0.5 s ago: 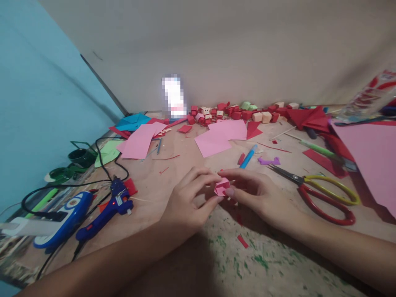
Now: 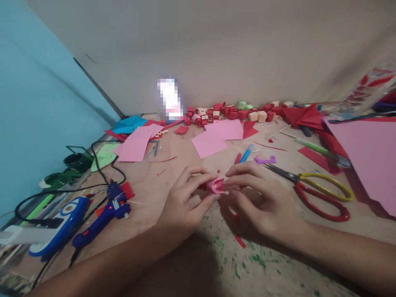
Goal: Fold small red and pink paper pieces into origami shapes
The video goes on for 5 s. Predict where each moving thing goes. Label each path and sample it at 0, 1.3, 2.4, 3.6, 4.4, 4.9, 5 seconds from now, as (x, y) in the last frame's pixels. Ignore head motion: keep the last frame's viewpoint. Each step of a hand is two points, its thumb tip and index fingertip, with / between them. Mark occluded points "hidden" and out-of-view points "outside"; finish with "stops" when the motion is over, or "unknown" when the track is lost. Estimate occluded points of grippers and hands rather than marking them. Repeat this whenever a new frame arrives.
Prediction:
left hand: (216, 193)/(219, 180) (220, 199)/(228, 187) (214, 196)/(226, 185) (214, 198)/(221, 184) (223, 191)/(220, 181) stops
right hand: (236, 188)/(224, 188) (222, 198)/(212, 197) (223, 197)/(215, 197) (223, 197)/(217, 198) (218, 199)/(214, 203) (220, 200)/(216, 206) (220, 199)/(216, 206)

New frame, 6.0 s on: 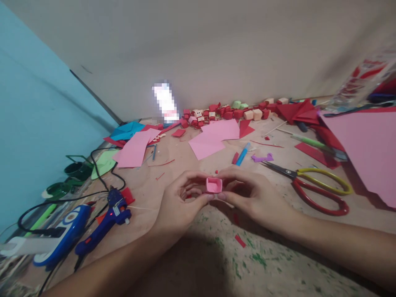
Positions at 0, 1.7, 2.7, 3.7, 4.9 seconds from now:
small pink origami box: (214, 186) hidden (198, 167) stops
small red folded paper square: (245, 129) (244, 127) (206, 179) (218, 183) (216, 180)
left hand: (218, 194)/(209, 179) (204, 189)/(212, 182) (209, 182)/(210, 177) (216, 188)/(216, 192) (211, 185)/(208, 182)
right hand: (217, 193)/(212, 183) (247, 118)/(245, 114) (223, 171)/(219, 169) (212, 177)/(212, 189) (215, 173)/(221, 189)

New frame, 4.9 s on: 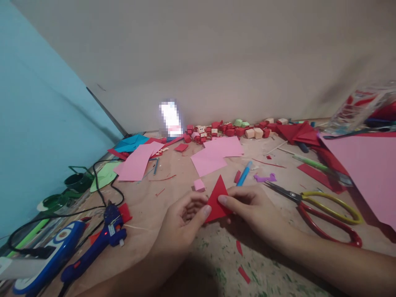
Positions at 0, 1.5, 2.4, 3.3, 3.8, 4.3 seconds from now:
small red folded paper square: (218, 202) (213, 196) (220, 196) (218, 201) (218, 206) (216, 206)
left hand: (212, 207)/(209, 203) (216, 214)/(213, 210) (206, 215)/(220, 202) (210, 211)/(218, 211) (210, 205)/(207, 198) (209, 205)/(212, 206)
right hand: (217, 195)/(222, 212) (214, 207)/(205, 189) (218, 195)/(218, 200) (214, 216)/(203, 200) (213, 208)/(207, 206) (211, 206)/(206, 214)

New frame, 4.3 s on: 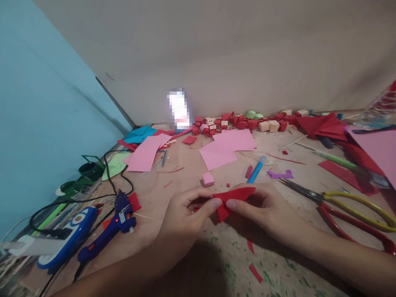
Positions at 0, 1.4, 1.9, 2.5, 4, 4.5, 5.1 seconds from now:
small red folded paper square: (228, 201) (231, 201) (229, 207) (231, 210) (232, 218) (225, 208) (224, 206)
left hand: (221, 200)/(223, 202) (224, 198)/(223, 200) (220, 198)/(222, 213) (223, 203)/(223, 219) (226, 207)/(224, 226) (220, 201)/(220, 218) (215, 198)/(216, 212)
right hand: (224, 201)/(217, 209) (227, 202)/(217, 201) (224, 205)/(219, 217) (224, 201)/(228, 221) (234, 183)/(242, 203) (222, 204)/(239, 226) (214, 211)/(234, 236)

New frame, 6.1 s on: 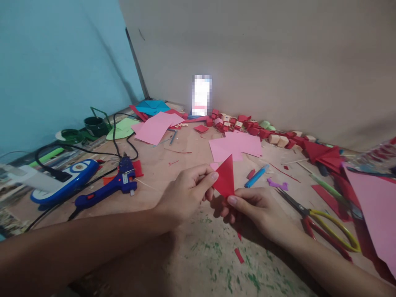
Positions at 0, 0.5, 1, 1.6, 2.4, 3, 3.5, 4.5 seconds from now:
small red folded paper square: (225, 177) (219, 164) (235, 190) (229, 206) (226, 200) (225, 197) (229, 189) (231, 190)
left hand: (218, 173)/(214, 188) (212, 164)/(212, 175) (232, 190)/(221, 184) (230, 197)/(225, 207) (230, 191)/(224, 202) (232, 196)/(217, 209) (236, 202)/(215, 211) (220, 183)/(224, 176)
right hand: (225, 197)/(223, 215) (236, 189)/(230, 206) (237, 187)/(235, 198) (231, 194)/(229, 204) (232, 192)/(231, 201) (231, 193)/(225, 181) (229, 205)/(217, 180) (236, 187)/(230, 180)

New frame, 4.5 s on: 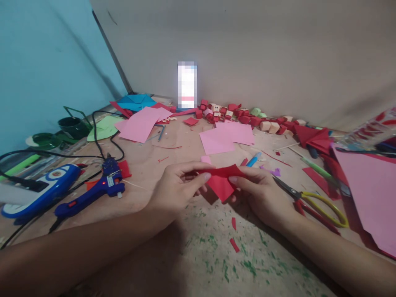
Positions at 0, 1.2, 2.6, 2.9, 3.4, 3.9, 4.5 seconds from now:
small red folded paper square: (223, 181) (219, 192) (213, 191) (210, 184) (227, 179) (223, 184) (222, 177)
left hand: (211, 175)/(216, 168) (217, 174)/(215, 179) (212, 171)/(210, 178) (207, 164)/(206, 171) (214, 174)/(210, 172) (221, 194)/(229, 177) (221, 184)/(225, 172)
right hand: (227, 178)/(222, 171) (219, 183)/(221, 196) (219, 185)/(217, 200) (222, 184)/(222, 197) (231, 177)/(229, 183) (227, 181)/(218, 181) (230, 181)/(221, 179)

